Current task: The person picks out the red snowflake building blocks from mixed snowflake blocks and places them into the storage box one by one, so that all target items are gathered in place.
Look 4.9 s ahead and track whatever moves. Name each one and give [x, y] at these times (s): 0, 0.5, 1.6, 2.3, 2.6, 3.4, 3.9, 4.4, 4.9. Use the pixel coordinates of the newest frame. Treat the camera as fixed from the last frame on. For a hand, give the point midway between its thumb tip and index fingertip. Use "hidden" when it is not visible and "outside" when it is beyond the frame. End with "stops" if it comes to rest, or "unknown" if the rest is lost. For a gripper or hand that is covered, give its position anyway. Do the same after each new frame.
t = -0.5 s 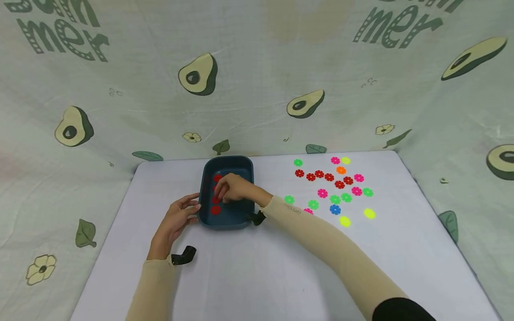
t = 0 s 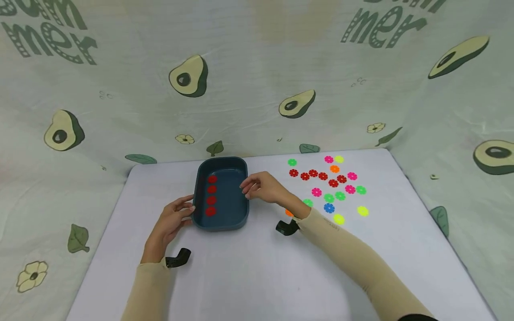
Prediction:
red snowflake block: [341, 179] [341, 179] [341, 179] [341, 179] [341, 179] [343, 179] [340, 182] [321, 185] [288, 193]
right hand: [244, 194] [283, 192] [343, 183] [348, 178] [346, 179] [346, 178] [347, 178] [327, 182] [293, 190]

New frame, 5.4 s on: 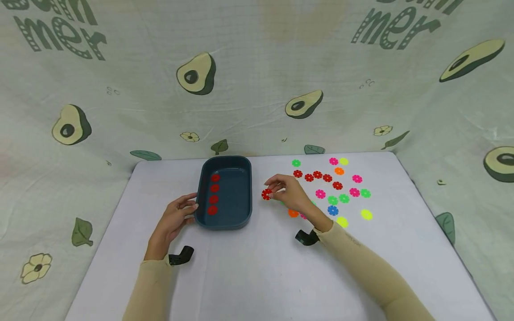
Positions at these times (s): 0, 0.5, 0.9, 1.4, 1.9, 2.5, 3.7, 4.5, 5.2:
red snowflake block: [267, 194] [237, 196] [218, 201] [212, 213] [211, 217] stops
right hand: [269, 191] [237, 193] [216, 198] [210, 211] [208, 215] [210, 214] [323, 180] [339, 182] [337, 183]

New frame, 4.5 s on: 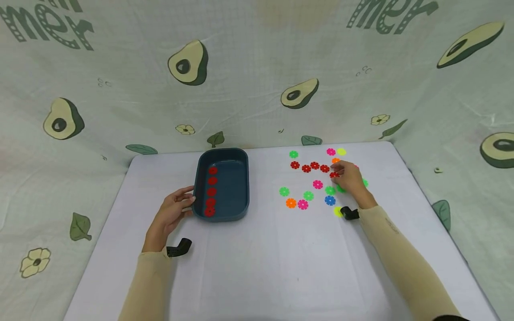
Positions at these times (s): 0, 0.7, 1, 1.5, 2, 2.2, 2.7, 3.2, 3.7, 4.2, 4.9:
red snowflake block: [334, 176] [333, 175] [332, 175] [333, 175] [333, 176] [333, 176] [333, 176] [326, 175] [287, 171] [252, 169] [226, 169]
right hand: [336, 174] [334, 174] [335, 175] [334, 175] [335, 176] [335, 176] [335, 176] [327, 175] [289, 168] [255, 165] [226, 165]

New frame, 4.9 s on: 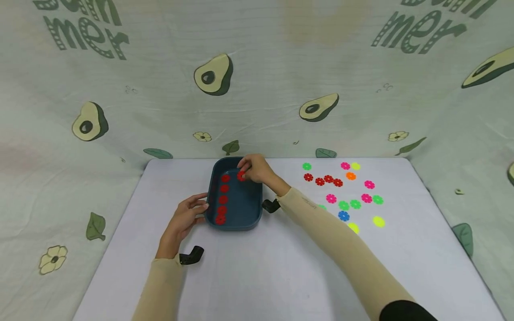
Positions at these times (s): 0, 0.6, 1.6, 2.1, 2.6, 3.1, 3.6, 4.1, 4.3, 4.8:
right hand: [242, 173] [236, 175] [237, 173] [241, 173] [267, 178] [304, 185] [329, 190] [344, 188] stops

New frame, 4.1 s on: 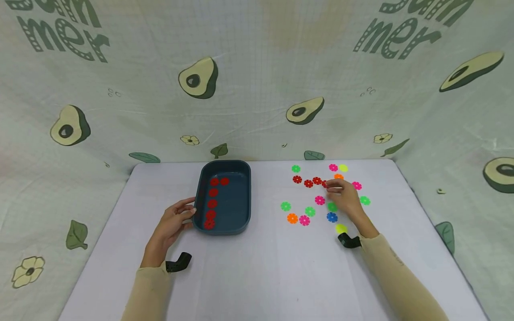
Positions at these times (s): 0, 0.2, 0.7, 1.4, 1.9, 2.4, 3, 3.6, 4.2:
red snowflake block: [325, 184] [325, 184] [325, 184] [325, 183] [325, 183] [326, 185] [327, 186] [321, 185] [295, 197]
right hand: [331, 190] [333, 188] [333, 186] [329, 184] [329, 185] [330, 186] [330, 186] [324, 183] [298, 195]

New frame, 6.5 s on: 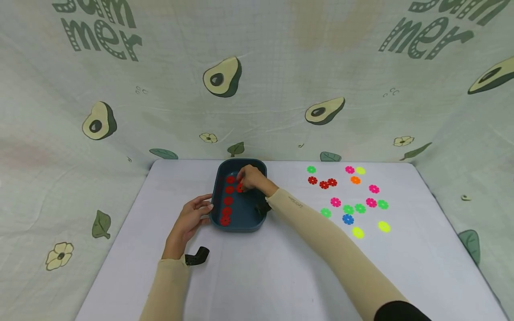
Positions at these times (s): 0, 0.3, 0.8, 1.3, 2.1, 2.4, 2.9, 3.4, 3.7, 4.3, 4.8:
right hand: [241, 187] [241, 187] [245, 186] [277, 187] [338, 182] [342, 182] [339, 180] stops

